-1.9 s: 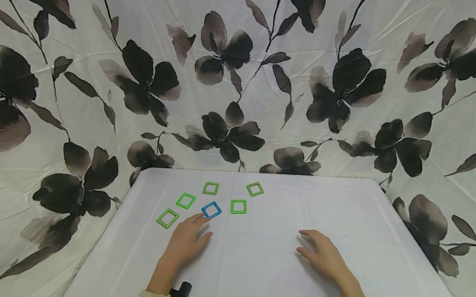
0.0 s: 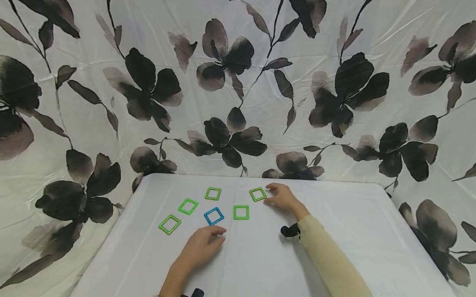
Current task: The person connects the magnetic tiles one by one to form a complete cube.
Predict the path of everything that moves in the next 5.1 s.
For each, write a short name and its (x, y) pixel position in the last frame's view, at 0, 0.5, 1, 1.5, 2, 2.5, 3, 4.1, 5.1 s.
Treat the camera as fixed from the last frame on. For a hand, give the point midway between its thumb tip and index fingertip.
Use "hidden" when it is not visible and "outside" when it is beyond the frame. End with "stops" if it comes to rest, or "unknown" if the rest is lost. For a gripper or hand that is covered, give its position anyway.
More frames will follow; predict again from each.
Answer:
green square magnetic tile: (258, 195) (257, 194) (258, 195) (260, 197) (269, 207) (279, 225) (278, 233) (273, 234) (273, 235)
left hand: (219, 233) (219, 235) (220, 231) (220, 230) (221, 222) (224, 221) (225, 222) (227, 216) (231, 211)
right hand: (258, 193) (253, 192) (254, 194) (256, 196) (264, 207) (275, 224) (273, 232) stops

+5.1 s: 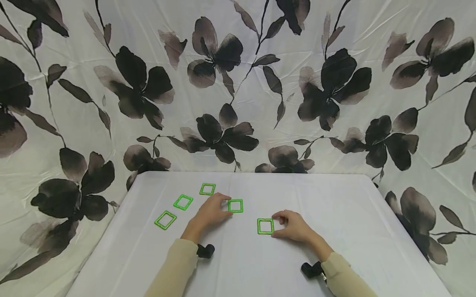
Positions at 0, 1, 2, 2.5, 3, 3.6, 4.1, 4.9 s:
green square magnetic tile: (235, 205) (235, 205) (238, 209) (246, 209) (257, 212) (265, 212) stops
left hand: (225, 205) (226, 206) (228, 205) (236, 205) (247, 207) (254, 207) stops

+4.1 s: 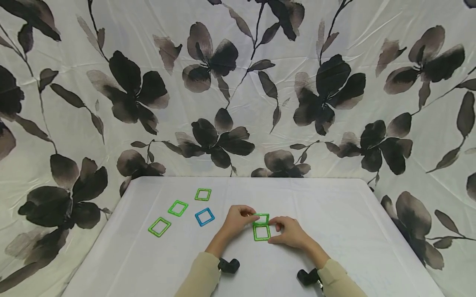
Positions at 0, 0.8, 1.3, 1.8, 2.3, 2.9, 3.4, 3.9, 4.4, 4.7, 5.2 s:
green square magnetic tile: (262, 233) (261, 233) (262, 233) (256, 235) (253, 235) (253, 236) (253, 235) (255, 237) (258, 234) stops
green square magnetic tile: (261, 219) (261, 220) (263, 220) (261, 224) (259, 225) (260, 226) (261, 227) (263, 230) (267, 228) stops
left hand: (251, 214) (251, 215) (251, 213) (252, 214) (248, 206) (244, 205) (230, 211) (201, 213) (196, 216) (195, 216) (194, 212)
right hand: (261, 231) (260, 231) (263, 219) (260, 225) (256, 223) (253, 223) (253, 225) (254, 228) (258, 226) stops

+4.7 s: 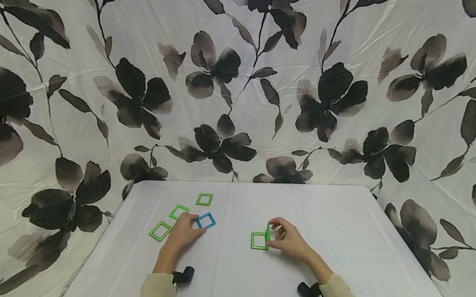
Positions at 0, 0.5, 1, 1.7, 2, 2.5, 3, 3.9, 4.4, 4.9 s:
blue square magnetic tile: (205, 221) (206, 223) (214, 217) (235, 218) (246, 220) (254, 222) (258, 227) stops
left hand: (196, 221) (195, 216) (203, 213) (224, 214) (234, 214) (243, 217) (247, 222) (249, 227) (247, 236) (247, 237)

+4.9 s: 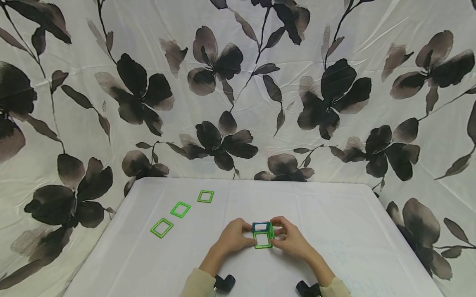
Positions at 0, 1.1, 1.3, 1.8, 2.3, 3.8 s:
green square magnetic tile: (162, 228) (162, 228) (162, 228) (162, 228) (163, 226) (225, 226)
left hand: (249, 235) (205, 216) (183, 216) (156, 225) (153, 228) (215, 222)

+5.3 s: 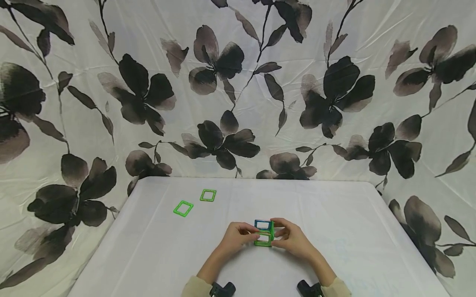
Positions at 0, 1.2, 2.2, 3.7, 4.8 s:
left hand: (252, 232) (251, 236) (200, 214) (170, 209) (178, 208)

